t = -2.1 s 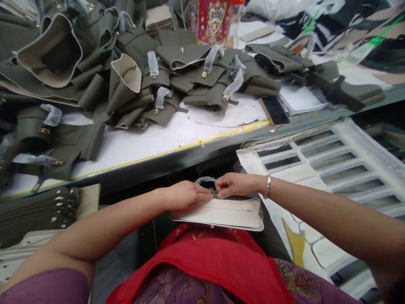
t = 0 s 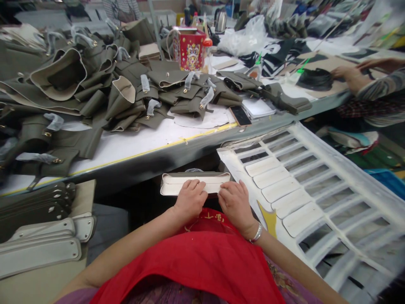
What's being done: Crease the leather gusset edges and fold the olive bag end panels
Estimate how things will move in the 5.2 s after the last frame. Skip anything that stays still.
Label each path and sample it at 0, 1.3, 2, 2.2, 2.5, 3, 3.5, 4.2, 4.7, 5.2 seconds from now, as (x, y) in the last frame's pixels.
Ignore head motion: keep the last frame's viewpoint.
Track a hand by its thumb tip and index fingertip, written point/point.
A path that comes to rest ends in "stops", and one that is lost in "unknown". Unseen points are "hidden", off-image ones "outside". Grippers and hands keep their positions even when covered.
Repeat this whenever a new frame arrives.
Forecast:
yellow forked creasing tool: (270, 221) (270, 221) (270, 221) (270, 221) (270, 221) (270, 221) (270, 221) (270, 221) (271, 224) (281, 224)
left hand: (204, 196)/(204, 196) (202, 187)/(201, 189) (185, 188)/(184, 190) (184, 187)/(183, 191) (182, 187)/(182, 190) (170, 186)/(169, 189) (167, 187)/(171, 189) (171, 193)/(170, 187) (215, 199)/(216, 175) (218, 197)/(223, 173)
right hand: (221, 194)/(219, 197) (204, 184)/(202, 199) (194, 185)/(191, 197) (187, 184)/(185, 198) (179, 182)/(179, 201) (175, 182)/(173, 197) (170, 184)/(167, 201) (235, 210)/(234, 217) (267, 229)/(271, 225) (277, 228)/(280, 229)

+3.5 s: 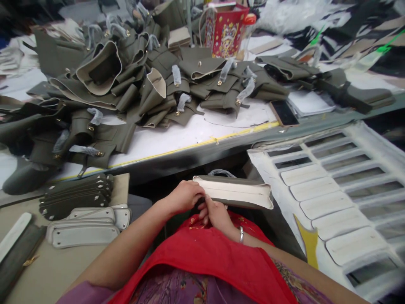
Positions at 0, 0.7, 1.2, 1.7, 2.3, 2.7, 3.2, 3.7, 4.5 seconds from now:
olive bag with white insert: (232, 192) (225, 194) (232, 196) (234, 196) (239, 199) (244, 197) (242, 198) stops
yellow forked creasing tool: (309, 242) (309, 242) (316, 249) (331, 253) (290, 207) (311, 202) (292, 199) (286, 194) (284, 193)
left hand: (201, 194)/(204, 196) (204, 201)/(202, 193) (254, 215)/(256, 187) (258, 214)/(264, 186) (277, 210)/(280, 194) (278, 176)/(273, 191) (276, 170)/(274, 190) (270, 163)/(268, 178) (268, 178)/(264, 190)
right hand: (205, 192)/(200, 209) (276, 230)/(273, 236) (309, 253)/(314, 249) (325, 256)/(328, 258) (297, 199)/(291, 210) (310, 208)/(298, 202) (282, 188)/(281, 194) (272, 179)/(274, 187) (266, 179)/(270, 187)

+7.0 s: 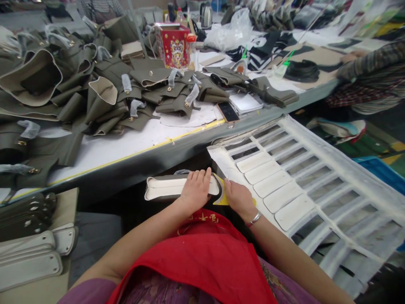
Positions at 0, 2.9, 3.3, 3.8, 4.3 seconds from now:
yellow forked creasing tool: (229, 195) (238, 182) (200, 180) (236, 170) hidden
left hand: (210, 193)/(210, 169) (206, 202)/(207, 174) (208, 194)/(208, 176) (209, 201)/(210, 175) (210, 203)/(211, 177)
right hand: (225, 181)/(225, 187) (245, 168)/(231, 177) (206, 169)/(203, 180) (240, 154)/(230, 165) unknown

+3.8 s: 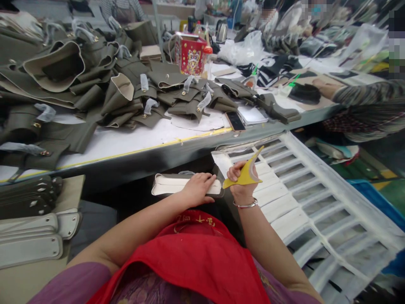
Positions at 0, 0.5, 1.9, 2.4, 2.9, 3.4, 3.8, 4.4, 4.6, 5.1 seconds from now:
yellow forked creasing tool: (246, 174) hidden (161, 160) (164, 162) (164, 162) (170, 166) (178, 171) (184, 173) (184, 172) (181, 169)

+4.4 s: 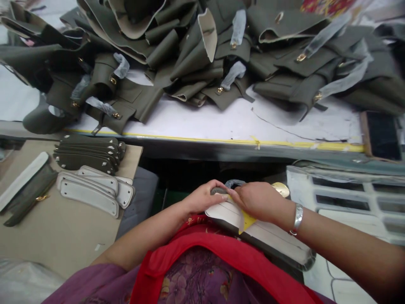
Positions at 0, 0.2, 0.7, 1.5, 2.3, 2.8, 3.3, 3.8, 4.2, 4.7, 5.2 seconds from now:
olive bag with white insert: (259, 231) (256, 229) (257, 230) (258, 233) (257, 229) (267, 226) (264, 230) (257, 226) (272, 237) (257, 233) (263, 233)
yellow forked creasing tool: (254, 208) (255, 206) (253, 200) (229, 273) (195, 230) (205, 225) (203, 229) (202, 230) (211, 234) (280, 291) (251, 261)
left hand: (228, 198)/(226, 190) (221, 205)/(225, 188) (225, 193)/(226, 190) (213, 204)/(218, 188) (204, 182)/(219, 185) (215, 182)/(223, 185) (219, 186)/(222, 192) (236, 204)/(235, 191) (245, 200)/(240, 188) (205, 201)/(212, 191) (213, 207)/(218, 193)
right hand: (228, 194)/(237, 197) (231, 192)/(239, 196) (226, 189)/(240, 196) (224, 264)/(221, 260) (199, 221)/(197, 220) (209, 219)/(204, 217) (210, 222)/(207, 219) (211, 221)/(208, 220) (218, 227)/(216, 227) (297, 294)/(286, 267) (254, 262)/(251, 237)

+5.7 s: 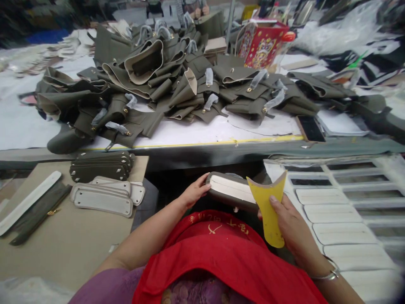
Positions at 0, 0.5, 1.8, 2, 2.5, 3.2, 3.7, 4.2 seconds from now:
olive bag with white insert: (243, 192) (243, 193) (250, 194) (251, 197) (250, 197) (259, 192) (262, 192) (249, 197)
yellow forked creasing tool: (270, 209) (319, 223) (327, 208) (330, 213) (326, 230) (321, 174) (327, 181) (369, 247)
left hand: (211, 184)/(211, 173) (212, 178)/(212, 174) (287, 225)/(286, 191) (287, 226)/(287, 194) (285, 224)/(287, 194) (285, 222)/(285, 197) (287, 221)/(286, 195) (289, 227)/(291, 193)
right hand: (267, 195)/(262, 194) (314, 210)/(310, 220) (306, 197)/(313, 200) (307, 201)/(312, 204) (312, 212)/(315, 221) (318, 156)/(306, 176) (320, 164)/(304, 183) (397, 234)/(362, 237)

